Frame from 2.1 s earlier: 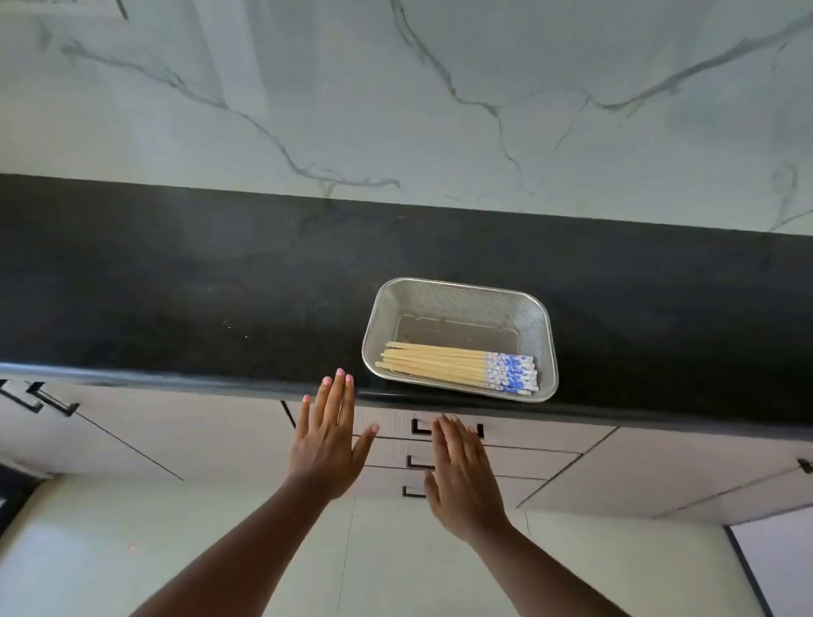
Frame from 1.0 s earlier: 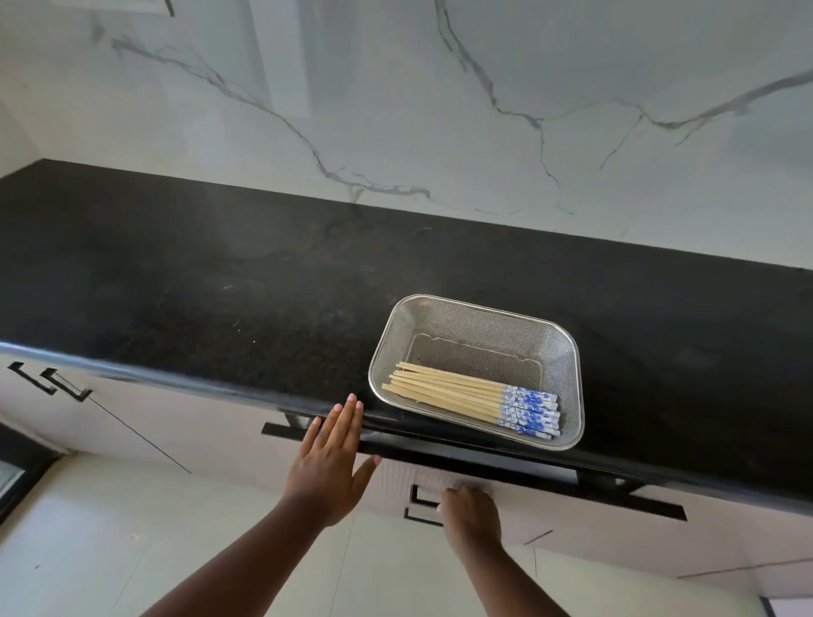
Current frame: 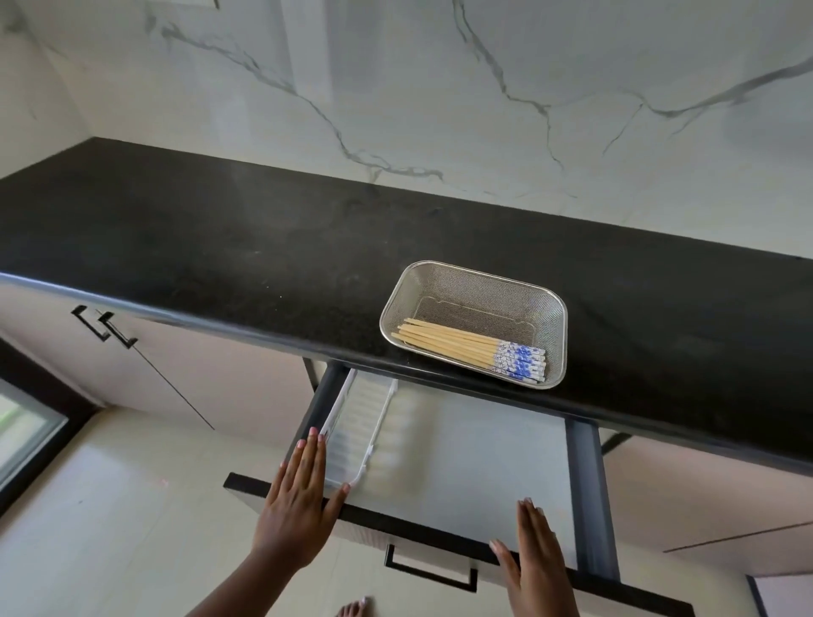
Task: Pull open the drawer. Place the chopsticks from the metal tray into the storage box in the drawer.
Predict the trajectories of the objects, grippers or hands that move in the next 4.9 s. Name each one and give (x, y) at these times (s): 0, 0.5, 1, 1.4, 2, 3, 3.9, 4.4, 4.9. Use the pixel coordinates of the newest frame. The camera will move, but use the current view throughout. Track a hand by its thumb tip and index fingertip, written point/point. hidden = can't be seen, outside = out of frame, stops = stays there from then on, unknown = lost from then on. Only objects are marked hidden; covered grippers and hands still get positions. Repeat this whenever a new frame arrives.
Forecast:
bunch of blue-patterned wooden chopsticks: hidden hidden hidden hidden (459, 327) (443, 383) (343, 417) (342, 431) (339, 433)
left hand: (345, 486)/(316, 435) (353, 437)/(329, 390) (354, 363)/(348, 327) (334, 362)/(344, 327) (321, 358)/(344, 326) (311, 364)/(343, 327) (312, 368)/(342, 327) stops
right hand: (498, 543)/(521, 501) (472, 486)/(499, 453) (464, 354)/(476, 332) (478, 348)/(479, 327) (473, 340)/(475, 336) (455, 408)/(462, 405) (339, 416)/(346, 417) (340, 438)/(347, 436) (342, 442)/(350, 435)

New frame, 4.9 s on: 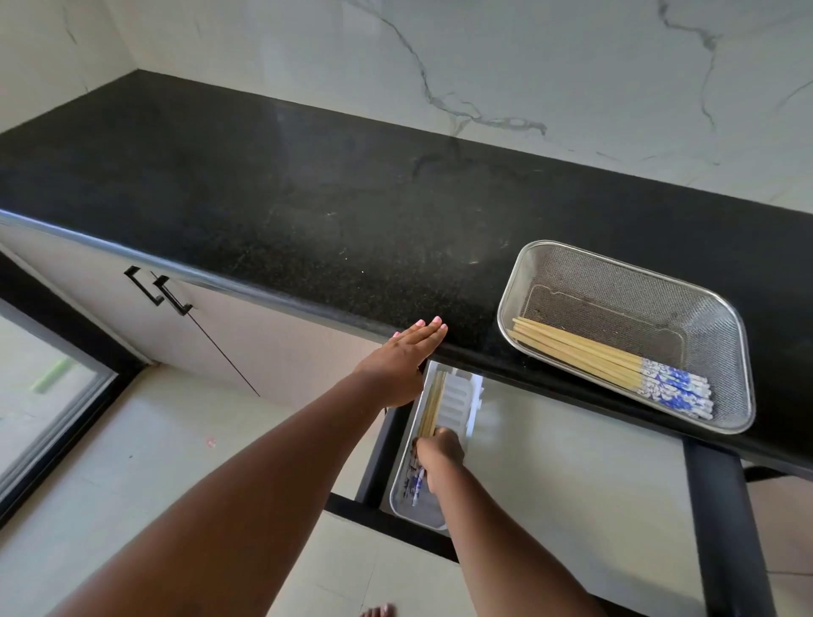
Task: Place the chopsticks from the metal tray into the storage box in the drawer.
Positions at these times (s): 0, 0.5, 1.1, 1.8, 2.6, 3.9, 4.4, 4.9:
bunch of blue-patterned wooden chopsticks: hidden hidden hidden (607, 357) (626, 411) (426, 441) hidden hidden
left hand: (409, 367)/(443, 318) (411, 369)/(444, 319) (415, 367)/(443, 318) (427, 373)/(441, 315) (419, 373)/(441, 317) stops
right hand: (425, 445)/(430, 435) (436, 445)/(429, 449) (651, 319)/(636, 317) (607, 368)/(606, 364) (619, 423)/(616, 431) (441, 448)/(450, 439) (579, 371)/(567, 366) (623, 399)/(618, 379)

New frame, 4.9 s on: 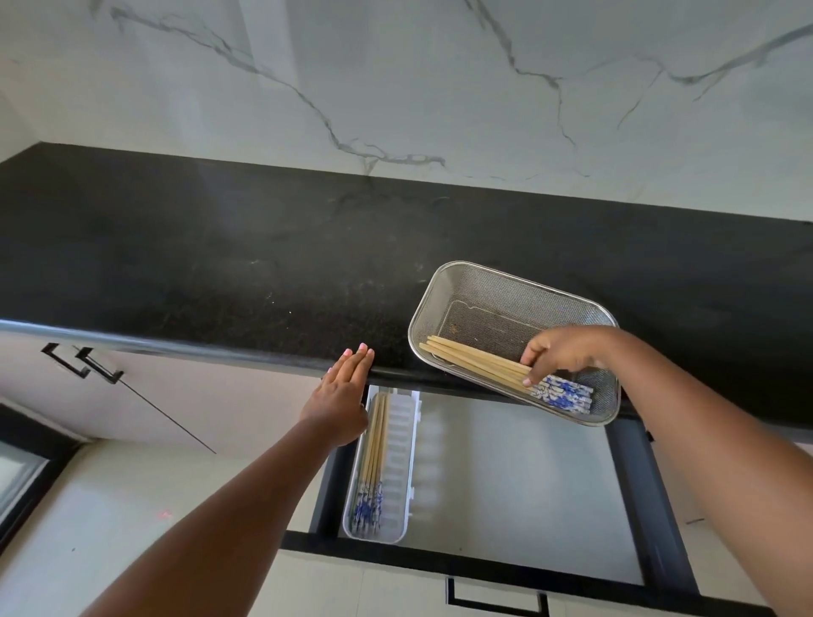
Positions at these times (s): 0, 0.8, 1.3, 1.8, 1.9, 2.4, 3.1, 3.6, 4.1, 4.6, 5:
bunch of blue-patterned wooden chopsticks: hidden (513, 348) (523, 328) (488, 488) (483, 511) (399, 463) (380, 463) (392, 466) hidden hidden hidden
bunch of blue-patterned wooden chopsticks: hidden (504, 370) (504, 370) (504, 370) (504, 370) (504, 370) (504, 370) (504, 370) (504, 370) (505, 362) (515, 335)
right hand: (525, 388)/(523, 371) (527, 364)/(526, 355) (537, 341)/(534, 344) (503, 503)/(506, 510) (492, 527)/(496, 536) (396, 473)/(398, 472) (380, 468)/(388, 471) (373, 444)/(373, 457) (524, 381)/(516, 359) (516, 383)/(517, 369) (529, 359)/(527, 356)

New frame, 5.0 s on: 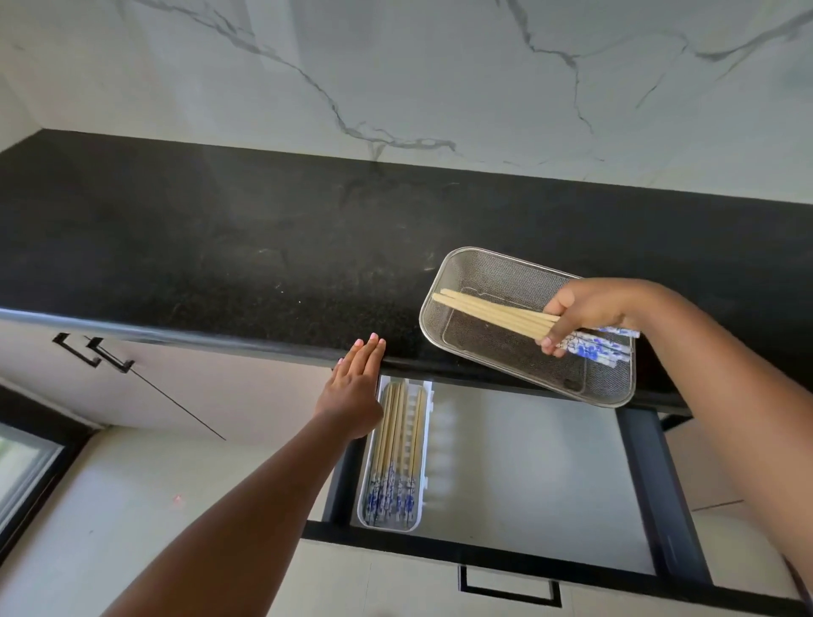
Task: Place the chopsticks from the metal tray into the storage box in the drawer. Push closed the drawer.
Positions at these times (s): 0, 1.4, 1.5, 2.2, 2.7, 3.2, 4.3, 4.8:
top drawer with black handle: (504, 496) (504, 496) (504, 496) (504, 496) (504, 496) (504, 496) (504, 496) (507, 472)
bunch of blue-patterned wooden chopsticks: (531, 326) (412, 444) (406, 451) (410, 446) (410, 448) hidden hidden hidden

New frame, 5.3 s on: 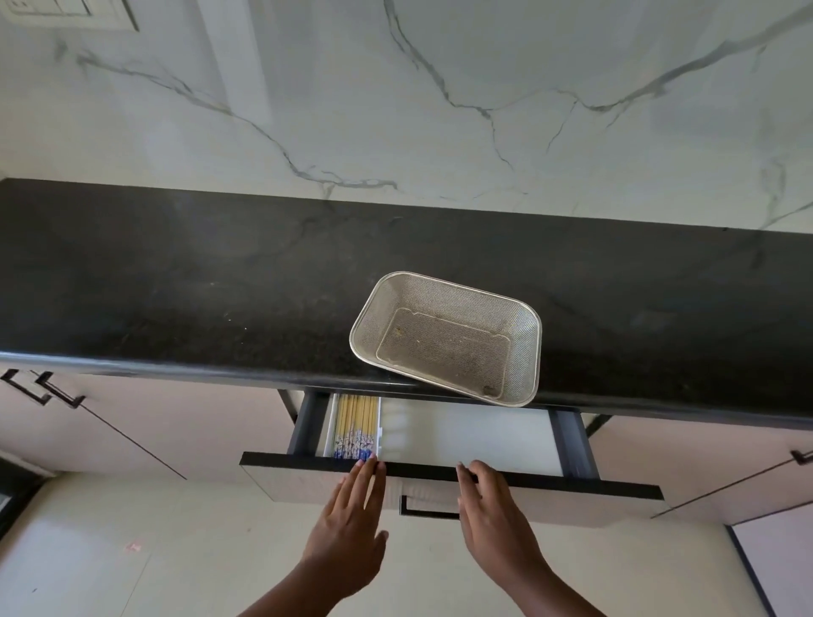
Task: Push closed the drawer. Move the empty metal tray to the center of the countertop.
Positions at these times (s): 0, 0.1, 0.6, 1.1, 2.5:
top drawer with black handle: (445, 462) (443, 456) (443, 430) (438, 421) (438, 421)
metal mesh tray: (446, 340) (446, 340) (446, 340) (446, 340) (437, 303)
left hand: (391, 524)/(374, 460) (387, 517)/(374, 452) (388, 460)/(380, 404) (396, 426)/(375, 379) (371, 304)/(353, 303)
right hand: (461, 520)/(460, 482) (463, 512)/(460, 472) (471, 486)/(469, 439) (473, 444)/(466, 403) (513, 293)/(523, 293)

